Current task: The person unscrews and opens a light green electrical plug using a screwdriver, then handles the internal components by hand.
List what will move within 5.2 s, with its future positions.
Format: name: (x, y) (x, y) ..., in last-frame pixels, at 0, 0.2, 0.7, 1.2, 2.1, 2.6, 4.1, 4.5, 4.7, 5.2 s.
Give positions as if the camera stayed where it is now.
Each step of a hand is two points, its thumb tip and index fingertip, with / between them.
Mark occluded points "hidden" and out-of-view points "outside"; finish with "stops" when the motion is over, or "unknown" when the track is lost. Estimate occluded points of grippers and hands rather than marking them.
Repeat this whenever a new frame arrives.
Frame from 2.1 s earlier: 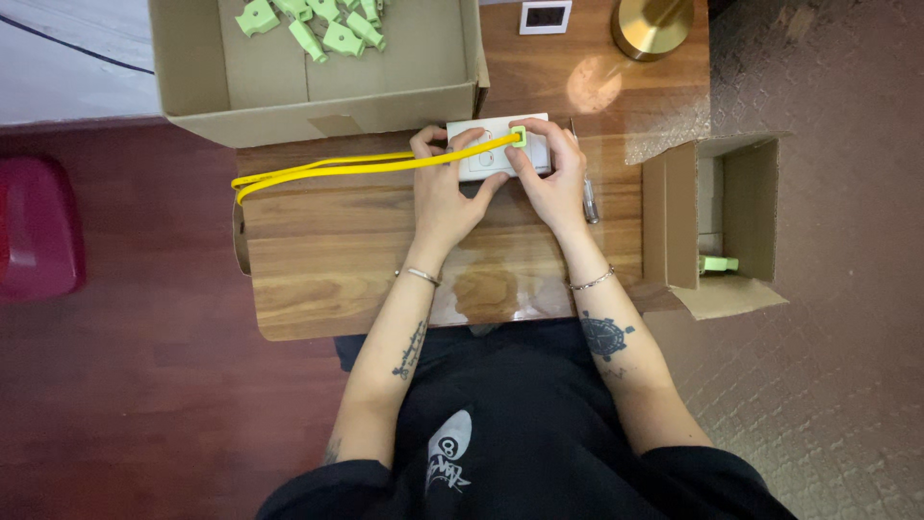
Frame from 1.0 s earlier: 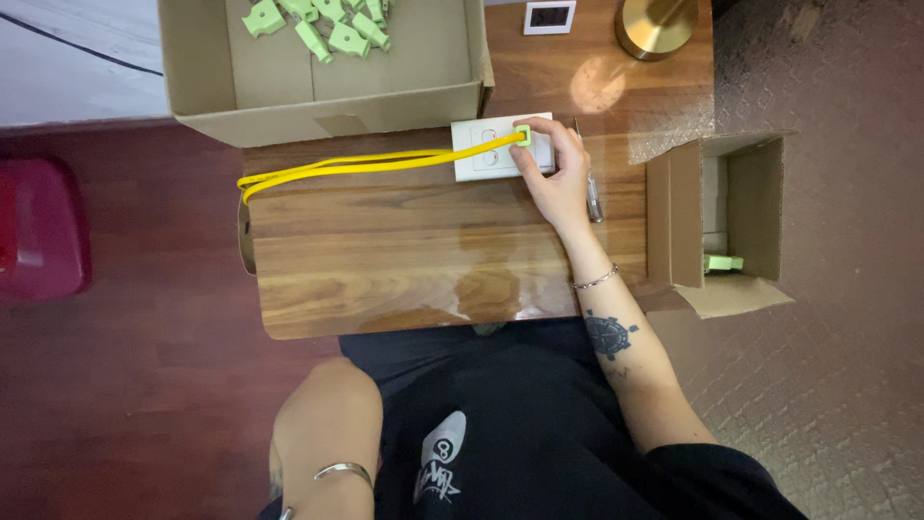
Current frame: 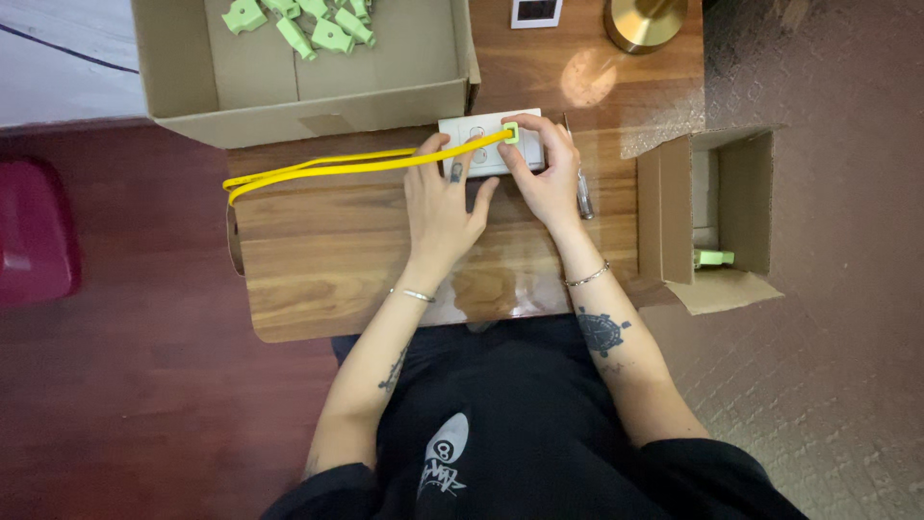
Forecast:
light green plug body: (511, 133) (512, 133) (512, 131) (512, 131) (511, 131) (511, 132) (518, 142) (517, 172) (504, 205) (505, 214)
yellow cable: (333, 169) (333, 169) (333, 169) (333, 169) (333, 169) (333, 169) (341, 177) (341, 193) (338, 205) (335, 207)
left hand: (496, 181)/(477, 141) (498, 175)/(481, 136) (502, 172)/(484, 140) (488, 156)/(460, 136) (487, 151)/(456, 131) (505, 165)/(480, 123) (504, 162)/(478, 119) (515, 231)/(518, 219) (509, 237)/(511, 231) (503, 224)/(503, 204)
right hand: (500, 142)/(509, 120) (500, 144)/(509, 121) (500, 142)/(509, 120) (501, 140)/(510, 119) (500, 142)/(509, 119) (496, 149)/(508, 113) (516, 156)/(515, 127) (508, 187)/(515, 156) (509, 219)/(504, 193) (516, 225)/(513, 200)

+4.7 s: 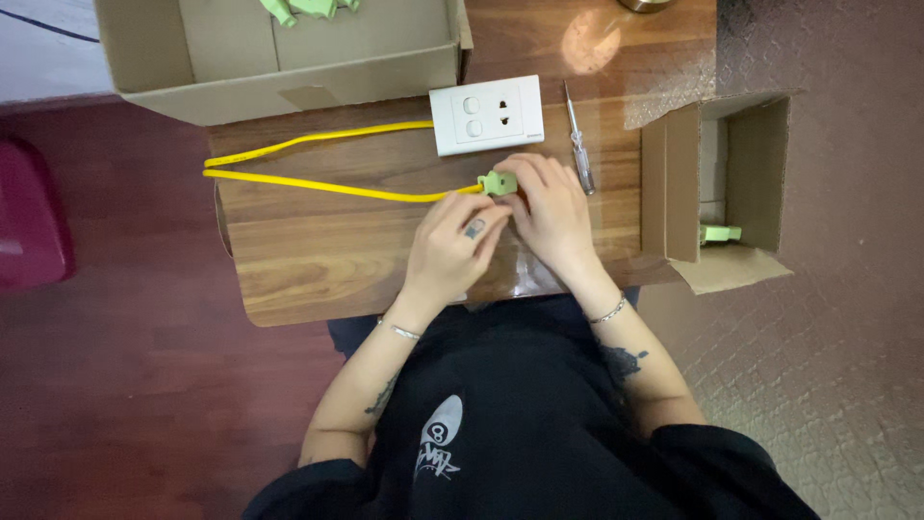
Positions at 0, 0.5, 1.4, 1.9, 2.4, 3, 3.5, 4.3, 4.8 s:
clear-handled screwdriver: (577, 144) (577, 144) (577, 144) (508, 173) (482, 168) (471, 167) (504, 163) (484, 195) (466, 191)
left hand: (503, 217)/(505, 211) (498, 203)/(497, 183) stops
right hand: (504, 198)/(498, 170) (511, 204)/(508, 178) (583, 165)/(601, 164) (540, 174)/(547, 160) (514, 173)/(521, 156) (491, 182)/(493, 174) (517, 195)/(515, 160) (496, 204)/(509, 180) (526, 179)/(497, 153)

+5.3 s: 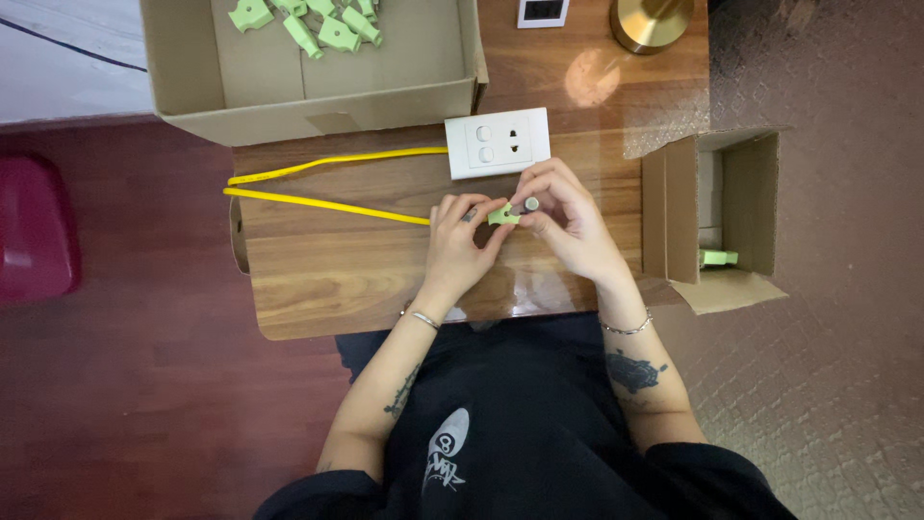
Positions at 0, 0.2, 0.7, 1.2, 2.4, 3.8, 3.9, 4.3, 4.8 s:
clear-handled screwdriver: (525, 207) (525, 203) (524, 206) (533, 215) (521, 202) (518, 205) (520, 204) (543, 206) (605, 173)
right hand: (517, 217)/(515, 201) (536, 204)/(504, 202) (517, 219)/(511, 204) (504, 227)/(523, 197) (520, 208)/(503, 202) (510, 213)/(505, 197) (512, 211)/(508, 197) (535, 211)/(535, 193) (602, 179)/(617, 182)

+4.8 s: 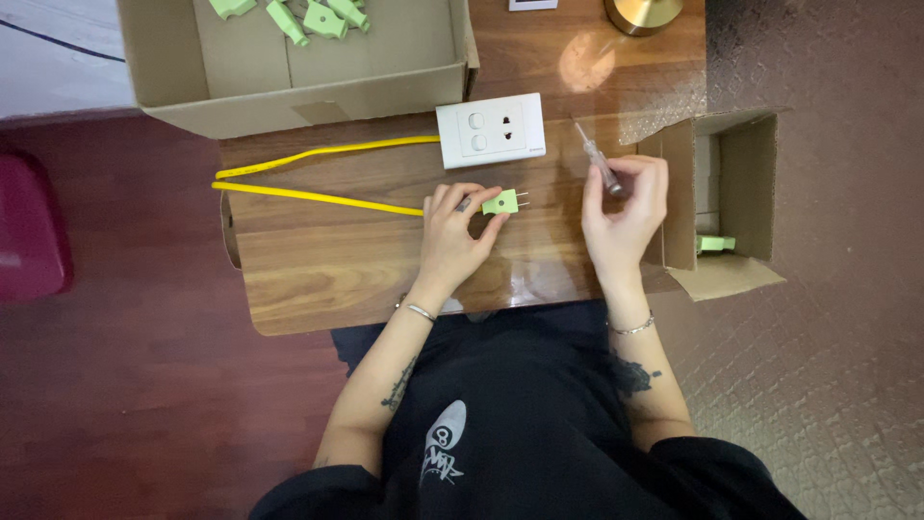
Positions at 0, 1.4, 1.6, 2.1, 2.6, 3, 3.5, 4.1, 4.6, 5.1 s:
light green plug body: (500, 202) (501, 203) (501, 215) stops
light green plug cover: hidden hidden hidden hidden hidden (503, 218) (515, 186) (508, 195) (511, 191) (518, 178)
clear-handled screwdriver: (598, 160) (575, 147) stops
left hand: (506, 218)/(500, 195) (497, 224)/(500, 193) (498, 232)/(500, 203) (498, 237)/(503, 208) (475, 227)/(480, 222) stops
right hand: (595, 166)/(610, 169) (543, 192)/(529, 190) (541, 192)/(531, 189) (508, 228)/(511, 204) (507, 229)/(509, 205) (508, 229)/(509, 204) (525, 197)/(521, 176) (528, 199)/(513, 193) (527, 196)/(518, 188) (531, 192)/(520, 184)

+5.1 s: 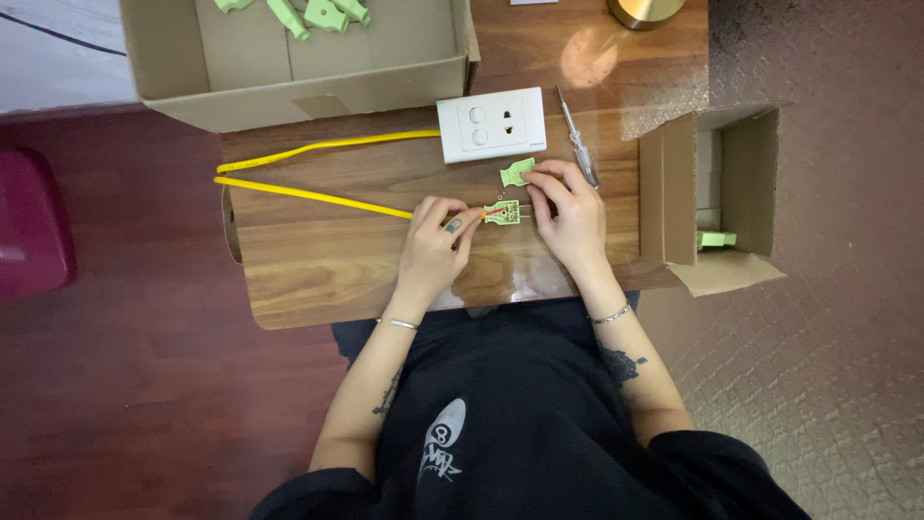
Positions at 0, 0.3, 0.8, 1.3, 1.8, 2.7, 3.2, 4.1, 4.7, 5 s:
left hand: (476, 218)/(481, 215) (476, 218)/(481, 216) (475, 218)/(482, 214) (476, 218)/(481, 214) (475, 218)/(481, 215) (475, 218)/(480, 215) (475, 218)/(481, 216) (464, 217)/(475, 211) (486, 182)/(498, 177) (483, 176)/(494, 173)
right hand: (531, 186)/(521, 178) (532, 195)/(527, 186) (525, 206)/(524, 207) (533, 197)/(531, 197) (537, 195)/(536, 193) (528, 213)/(532, 215) (538, 204)/(537, 202) (513, 219)/(514, 201) stops

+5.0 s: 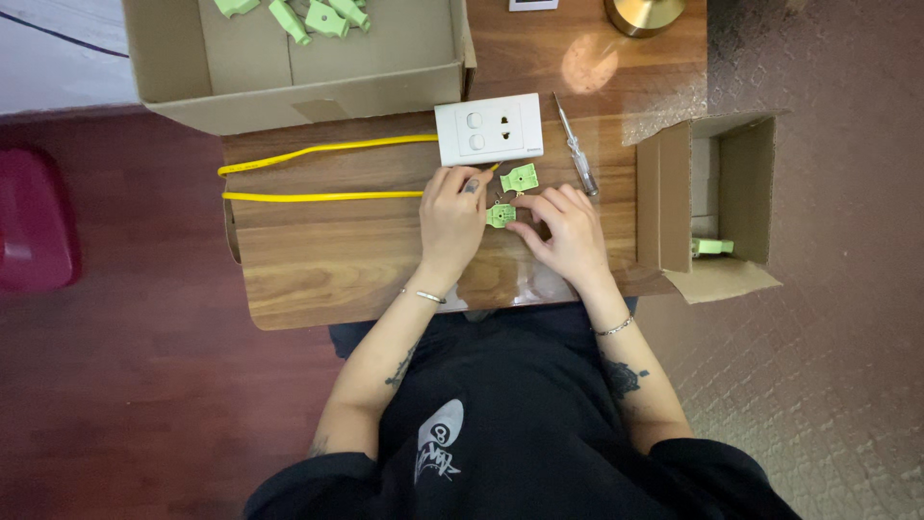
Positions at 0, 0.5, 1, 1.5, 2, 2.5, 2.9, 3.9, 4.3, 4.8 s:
brass plug prong: hidden hidden hidden (521, 202) (523, 202) (519, 211) (511, 220) stops
left hand: (480, 181)/(491, 178) (469, 183)/(477, 178) (499, 230)/(495, 210) stops
right hand: (513, 224)/(514, 205) (512, 224)/(514, 205) (511, 225)/(512, 206) (529, 214)/(527, 206) (536, 208)/(534, 205) (529, 218)/(534, 218) (518, 226)/(524, 223) (538, 202)/(538, 198) (537, 203)/(535, 202) (524, 208)/(525, 208)

